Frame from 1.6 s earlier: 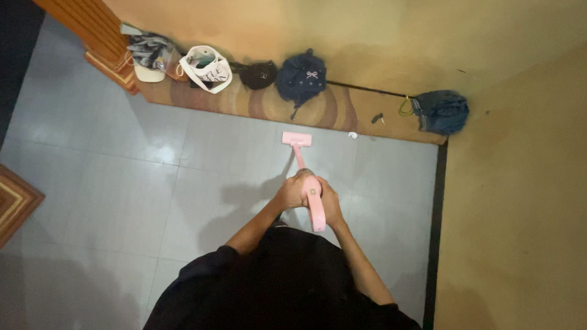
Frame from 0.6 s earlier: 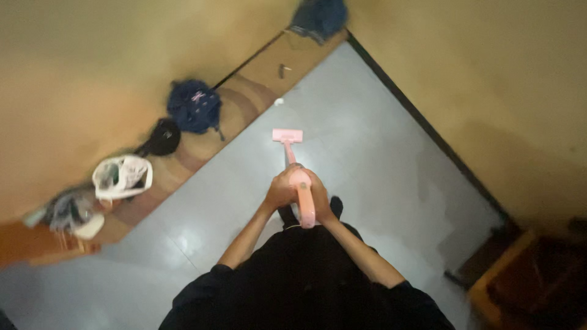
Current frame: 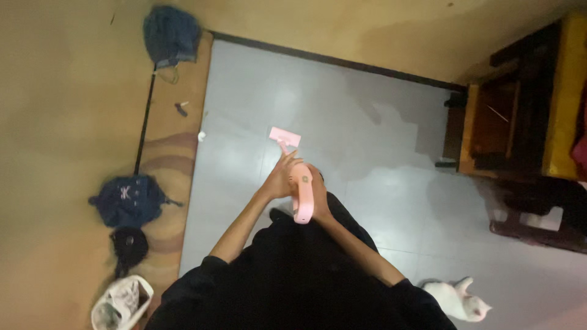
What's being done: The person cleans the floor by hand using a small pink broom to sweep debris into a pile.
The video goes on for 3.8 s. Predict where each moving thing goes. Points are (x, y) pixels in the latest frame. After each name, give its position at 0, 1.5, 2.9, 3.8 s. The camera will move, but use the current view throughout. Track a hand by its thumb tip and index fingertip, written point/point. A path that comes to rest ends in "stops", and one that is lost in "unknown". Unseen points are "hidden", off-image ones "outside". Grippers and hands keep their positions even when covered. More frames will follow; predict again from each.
pink stick vacuum cleaner: (301, 173) (303, 54) (300, 166) (258, 189)
left hand: (303, 189)/(303, 160) (320, 59)/(302, 48) (321, 156)/(303, 156) (278, 195)/(240, 188)
right hand: (294, 185)/(308, 165) (305, 63)/(295, 43) (316, 177)/(296, 171) (273, 197)/(254, 187)

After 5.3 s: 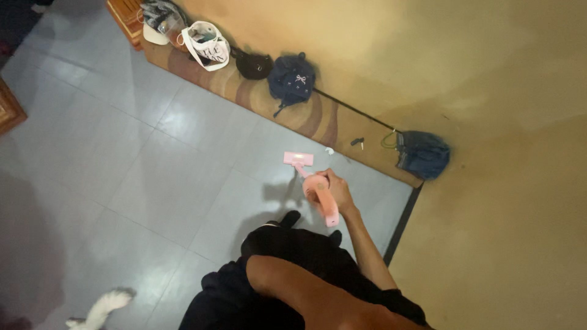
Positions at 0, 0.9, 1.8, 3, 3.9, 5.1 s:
pink stick vacuum cleaner: (315, 185) (314, 184) (317, 189) outside outside outside
left hand: outside (311, 201)/(315, 173) (315, 200)/(324, 185) outside outside outside
right hand: (310, 192)/(319, 174) (302, 195)/(316, 174) (304, 190)/(318, 180) (329, 326)/outside outside outside

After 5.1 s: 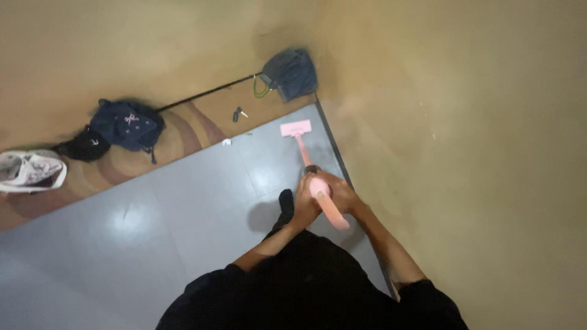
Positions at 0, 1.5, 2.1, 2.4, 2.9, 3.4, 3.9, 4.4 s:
pink stick vacuum cleaner: (317, 187) (260, 216) (226, 255) (199, 264) (137, 251) (141, 286) (159, 268) (179, 288)
left hand: (330, 197)/(320, 179) (270, 215)/(253, 197) (238, 258)/(217, 238) (212, 268)/(196, 250) (150, 259)/(136, 241) (150, 300)/(151, 281) (169, 278)/(166, 253) (179, 305)/(186, 285)
right hand: (315, 198)/(315, 172) (256, 231)/(249, 210) (218, 276)/(214, 245) (192, 285)/(192, 252) (131, 267)/(135, 239) (128, 305)/(145, 275) (145, 285)/(163, 255) (173, 296)/(187, 276)

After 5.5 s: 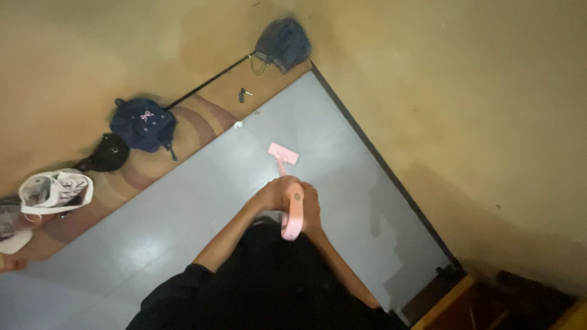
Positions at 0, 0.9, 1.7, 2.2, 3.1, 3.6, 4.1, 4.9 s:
pink stick vacuum cleaner: (294, 191) (347, 129) (290, 198) (242, 195) (187, 260) (141, 301) outside outside
left hand: (295, 209)/(300, 187) (355, 143)/(356, 130) (309, 207)/(280, 189) (256, 200)/(248, 190) (202, 265)/(193, 255) (162, 304)/(146, 285) outside/(57, 319) outside
right hand: (284, 200)/(297, 186) (347, 132)/(349, 120) (291, 209)/(280, 189) (244, 204)/(235, 187) (181, 276)/(174, 259) (132, 319)/(127, 294) outside/(50, 323) outside

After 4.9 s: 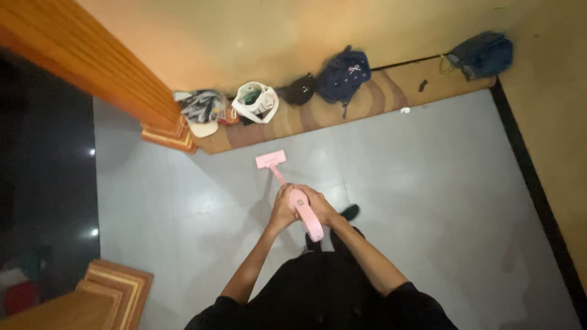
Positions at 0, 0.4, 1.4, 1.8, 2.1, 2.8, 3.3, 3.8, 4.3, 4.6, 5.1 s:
pink stick vacuum cleaner: (297, 197) (312, 225) (326, 211) (395, 186) (470, 172) (586, 107) outside outside outside outside outside
left hand: (307, 213)/(294, 187) (315, 238)/(310, 211) (322, 220)/(339, 204) (388, 197)/(401, 185) (457, 183)/(470, 175) outside outside outside outside outside outside
right hand: (294, 213)/(295, 187) (306, 234)/(312, 212) (320, 212)/(338, 206) (388, 185)/(401, 180) (465, 167)/(481, 165) (577, 107)/(578, 100) outside outside outside outside outside

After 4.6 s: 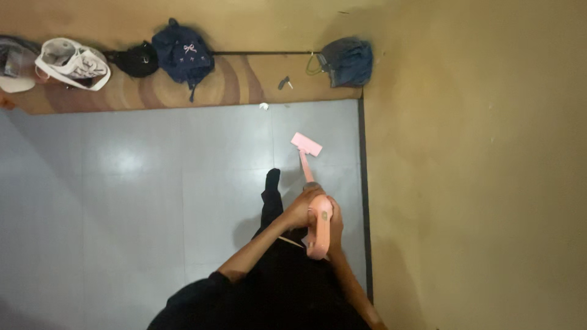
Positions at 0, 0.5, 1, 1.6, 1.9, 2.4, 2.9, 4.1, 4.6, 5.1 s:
pink stick vacuum cleaner: (320, 206) (328, 183) (267, 212) (266, 173) (283, 191) (304, 184) (321, 175) (350, 210) (337, 206) (276, 240)
left hand: (325, 216)/(327, 196) (333, 202)/(333, 172) (282, 224)/(269, 197) (275, 189)/(274, 166) (283, 208)/(294, 197) (297, 198)/(315, 181) (315, 191)/(333, 168) (359, 226)/(356, 201) (347, 223)/(342, 204) (288, 248)/(273, 227)
right hand: (313, 208)/(329, 195) (321, 191)/(334, 172) (264, 220)/(267, 193) (262, 182)/(271, 158) (269, 199)/(286, 180) (286, 190)/(307, 177) (306, 178)/(327, 167) (349, 217)/(349, 199) (337, 213)/(336, 195) (274, 252)/(269, 229)

